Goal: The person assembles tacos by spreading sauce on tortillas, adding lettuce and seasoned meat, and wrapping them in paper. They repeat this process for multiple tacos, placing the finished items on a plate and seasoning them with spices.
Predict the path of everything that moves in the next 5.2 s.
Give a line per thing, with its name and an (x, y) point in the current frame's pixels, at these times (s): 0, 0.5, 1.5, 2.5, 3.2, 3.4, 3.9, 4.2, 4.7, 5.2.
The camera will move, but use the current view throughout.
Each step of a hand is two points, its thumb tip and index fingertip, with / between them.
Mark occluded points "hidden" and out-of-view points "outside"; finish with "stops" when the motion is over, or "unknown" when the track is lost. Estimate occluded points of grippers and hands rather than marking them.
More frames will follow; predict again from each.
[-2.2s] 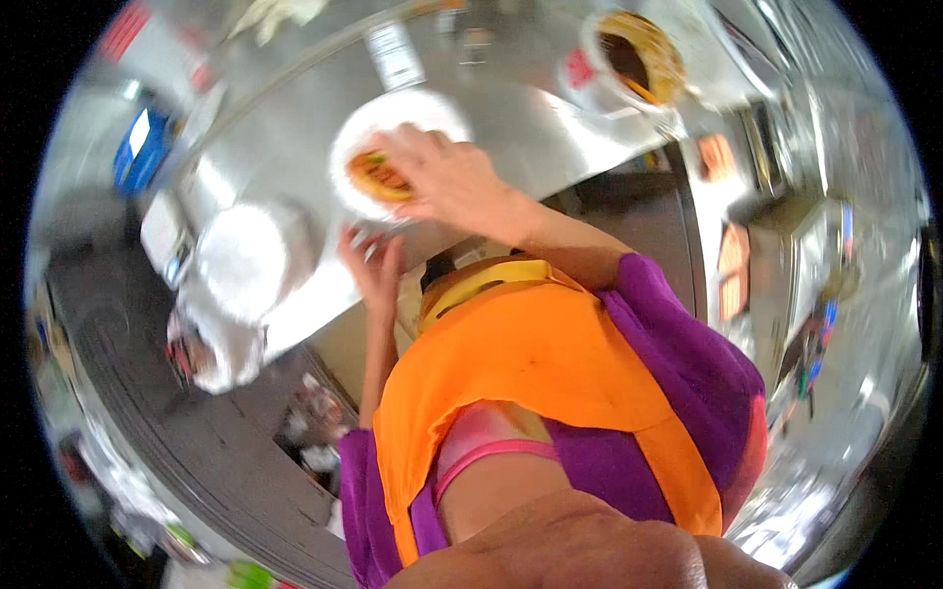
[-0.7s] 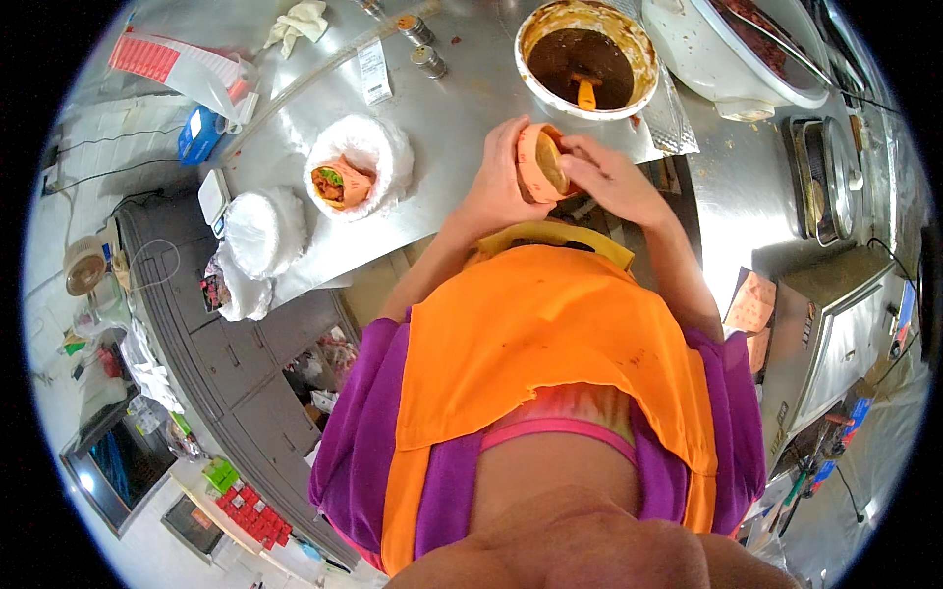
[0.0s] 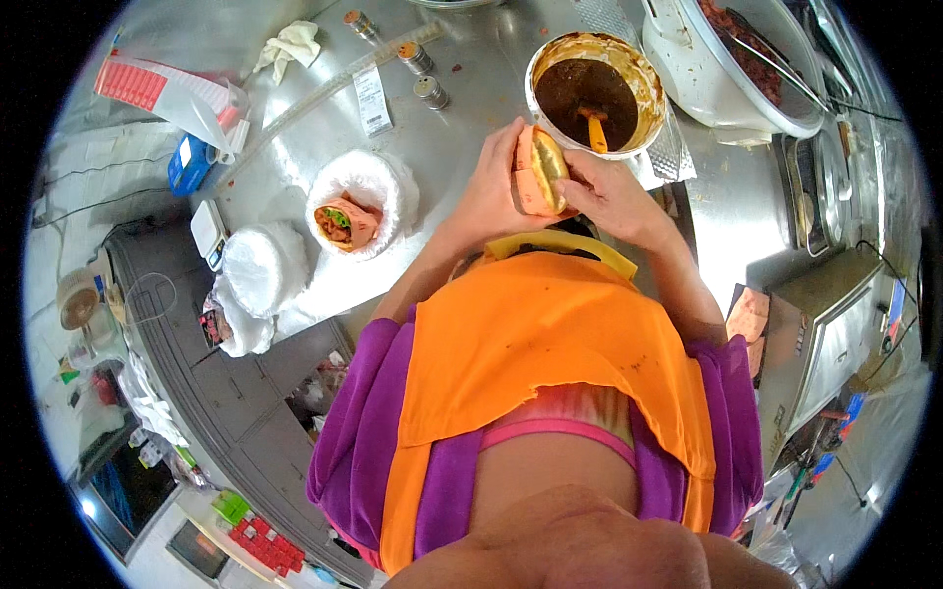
taco in orange paper wrapper: (539, 171) (512, 149) (525, 130) (513, 117) (454, 125) (452, 128) (458, 93) (452, 97) (449, 19) (443, 17)
orange-handled sauce brush: (595, 130) (602, 90) (588, 120) (569, 156) (605, 142) stops
metal tongs: (776, 71) (776, 71) (776, 71) (776, 71) (776, 71) (786, 54) outside outside outside outside
left hand: (554, 220)/(519, 118) (535, 190)/(494, 112) (538, 169)/(503, 89) (534, 154)/(476, 78) (477, 134)/(442, 102) (474, 138)/(439, 106) (492, 112)/(452, 72) (487, 117)/(441, 80) (492, 32)/(407, 20) (483, 23)/(389, 9)
right hand: (562, 181)/(564, 173) (603, 99)/(593, 84) (587, 130)/(584, 111) (586, 171)/(578, 147) (779, 85)/(786, 59) (801, 89)/(804, 70) outside outside outside (594, 59)/(578, 48)

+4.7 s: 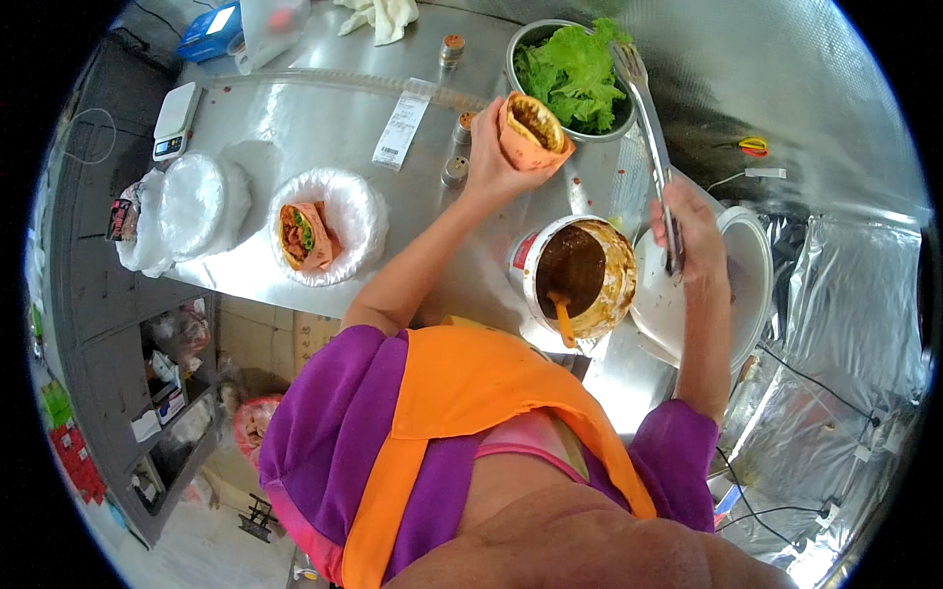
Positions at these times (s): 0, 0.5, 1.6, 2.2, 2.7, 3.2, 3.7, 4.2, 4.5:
taco in orange paper wrapper: (532, 133) (533, 133) (537, 155) (537, 163) (544, 174) (559, 185) (628, 222) (690, 259) (692, 259)
metal tongs: (651, 147) (608, 235) (594, 255) (623, 294) (647, 341) (683, 362) (791, 386) (778, 325) (774, 316)
left hand: (552, 172)/(502, 101) (554, 162)/(504, 87) (548, 195)/(518, 110) (542, 201)/(524, 114) (546, 211)/(545, 122) (554, 222)/(561, 133) (604, 251)/(654, 173) (664, 284)/(713, 223) (668, 287)/(713, 220)
right hand: (666, 184)/(653, 177) (610, 269)/(603, 245) (614, 279)/(612, 253) (633, 299)/(635, 271) (637, 304)/(660, 269) (655, 323)/(666, 295) (745, 354)/(759, 340) (735, 302)/(731, 294) (728, 295)/(728, 283)

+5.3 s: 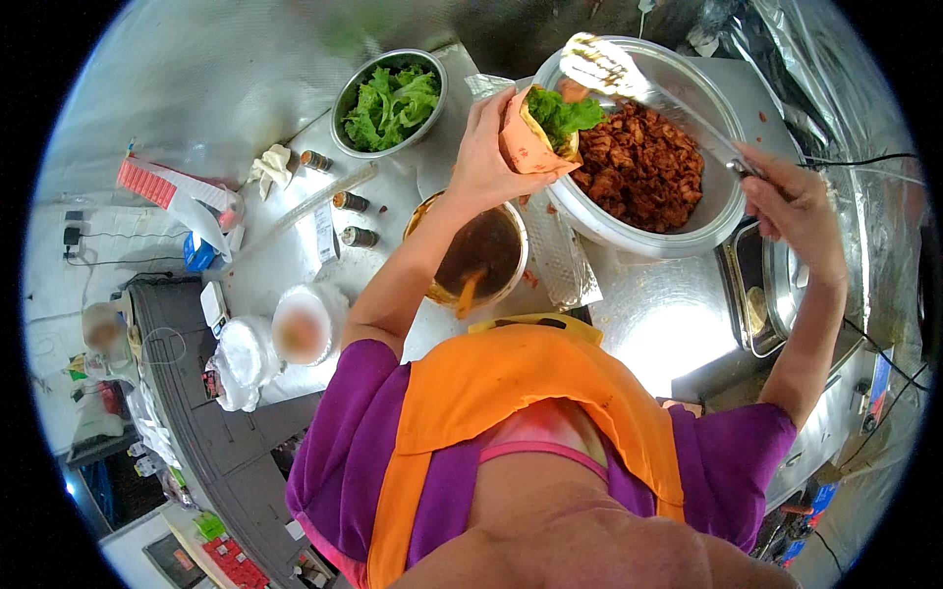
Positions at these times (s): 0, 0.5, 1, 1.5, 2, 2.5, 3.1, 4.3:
taco in orange paper wrapper: (539, 133) (531, 127) (528, 132) (532, 135) (540, 139) (539, 125) (619, 107) (621, 104)
metal tongs: (666, 106) (634, 127) (634, 147) (629, 132) (620, 135) (675, 133) (714, 135) (721, 124)
left hand: (550, 173)/(511, 91) (552, 170)/(492, 91) (552, 173)/(492, 92) (544, 174)/(496, 96) (555, 186)/(503, 101) (554, 168)/(504, 85) (628, 152)/(583, 43) (634, 146)/(591, 52)
right hand: (743, 182)/(731, 144) (710, 204)/(703, 159) (730, 218)/(721, 166) (667, 160)/(674, 145) (658, 154)/(655, 137) (739, 175)/(724, 151) (789, 178)/(766, 138) (800, 188)/(791, 142)

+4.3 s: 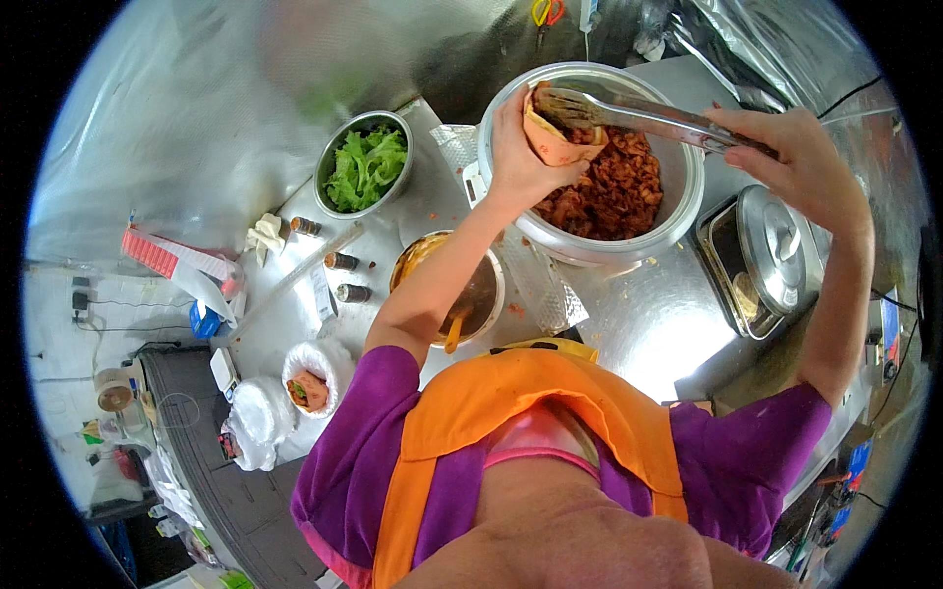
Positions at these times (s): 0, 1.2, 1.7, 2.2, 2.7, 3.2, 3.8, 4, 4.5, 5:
taco in orange paper wrapper: (560, 127) (542, 119) (545, 119) (555, 116) (540, 127) (455, 201) (282, 366) (253, 382) (237, 339) (236, 345)
metal tongs: (648, 119) (665, 98) (627, 128) (649, 128) (676, 95) (626, 186) stops
left hand: (581, 163)/(524, 85) (567, 159)/(495, 86) (576, 158)/(499, 82) (584, 157)/(506, 79) (569, 168)/(488, 91) (499, 226)/(378, 191) (279, 392)/(257, 345) (264, 408)/(243, 395) (293, 432)/(285, 431) (295, 431)/(286, 431)
right hand: (734, 154)/(716, 114) (748, 171)/(738, 126) (700, 181)/(689, 135) (722, 186)/(711, 143) (738, 174)/(731, 126) (476, 258)/(442, 133) (278, 375)/(249, 346) (242, 380)/(228, 362) (225, 333)/(233, 330) (218, 333)/(235, 335)

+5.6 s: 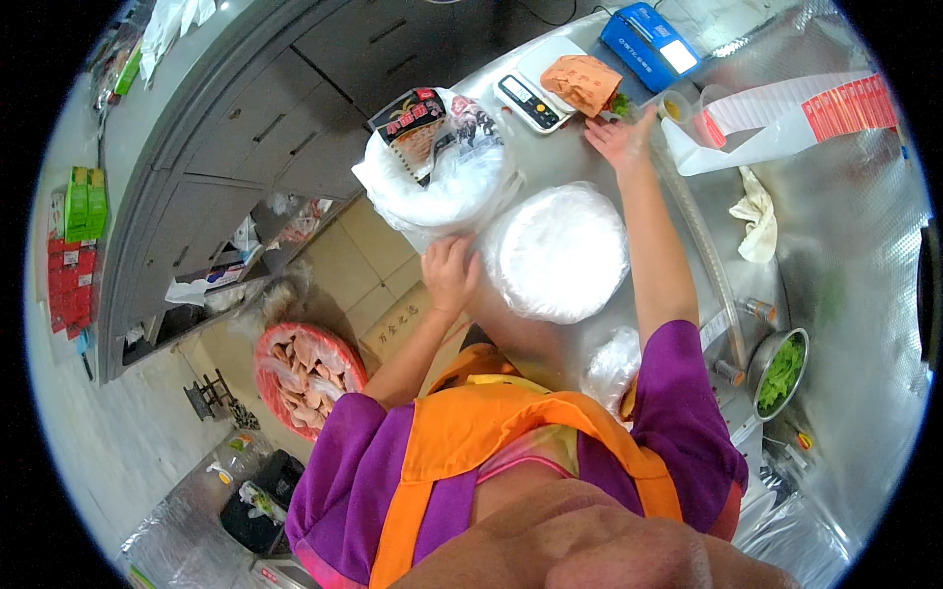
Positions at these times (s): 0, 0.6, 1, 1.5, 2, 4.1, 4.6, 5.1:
taco in orange paper wrapper: (582, 84) (579, 84) (638, 120) (696, 406) (647, 373) (662, 387) stops
taco in orange paper wrapper: hidden hidden hidden hidden hidden (649, 529) (656, 506) (675, 476)
orange-handled sauce brush: (681, 504) (681, 504) (681, 504) (681, 504) (681, 504) (681, 504) (681, 504) (701, 486)
left hand: (475, 254)/(470, 236) (476, 255)/(470, 238) (471, 250)/(469, 233) (497, 307)/(484, 281) (602, 395)/(627, 356) (622, 531)/(673, 515) (635, 524)/(677, 487) (656, 495)/(694, 457)
right hand: (656, 102)/(611, 119) (612, 79)/(599, 96) (657, 130)/(660, 120) (691, 420)/(718, 407) (633, 392)/(669, 370) (650, 541)/(663, 528) (667, 538)/(678, 522) (703, 488)/(705, 482)

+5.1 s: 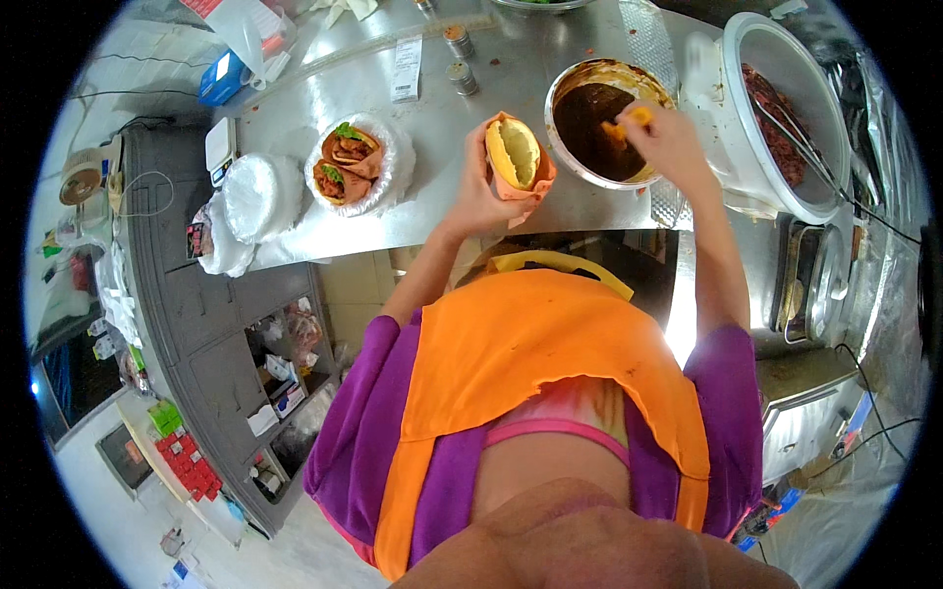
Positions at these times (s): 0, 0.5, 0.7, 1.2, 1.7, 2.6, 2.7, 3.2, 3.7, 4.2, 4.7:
taco in orange paper wrapper: (517, 156) (541, 132) (542, 134) (542, 142) (527, 143) (503, 116) (498, 109) (511, 84) (509, 64) (503, 24) (511, 34)
orange-handled sauce brush: (626, 124) (664, 140) (683, 151) (594, 160) (596, 173) (613, 176) stops
metal tongs: (796, 144) (796, 144) (796, 144) (796, 144) (796, 144) (791, 142) (799, 147) outside outside (556, 27) (605, 22)
left hand: (539, 196)/(501, 118) (555, 175)/(526, 98) (552, 176)/(519, 96) (558, 181)/(514, 93) (552, 182)/(503, 92) (525, 151)/(477, 77) (523, 145)/(472, 75) (533, 125)/(482, 48) (533, 99)/(475, 37) (540, 47)/(456, 4) (538, 67)/outside
right hand: (624, 120)/(629, 115) (672, 137)/(671, 132) (698, 155)/(690, 143) (595, 171)/(598, 156) (605, 195)/(617, 172) (810, 177)/(824, 160) (821, 185)/(831, 173) outside/(643, 0) outside (620, 95)/(620, 79) (681, 101)/(688, 81)

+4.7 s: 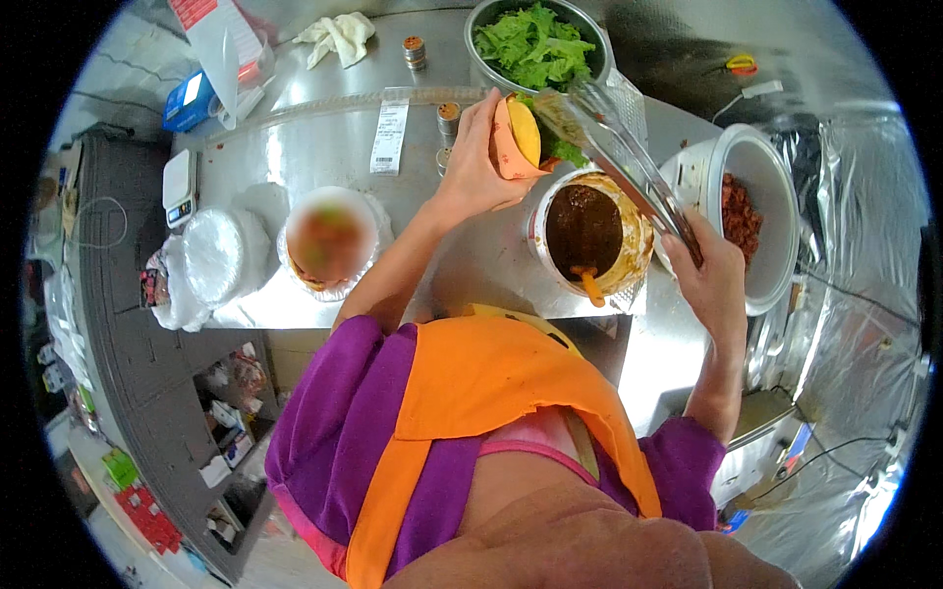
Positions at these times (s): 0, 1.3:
taco in orange paper wrapper: (519, 138) (667, 196)
metal tongs: (626, 165) (763, 210)
left hand: (537, 176)/(497, 89) (675, 240)/(658, 135)
right hand: (670, 240)/(678, 216) (760, 212)/(752, 211)

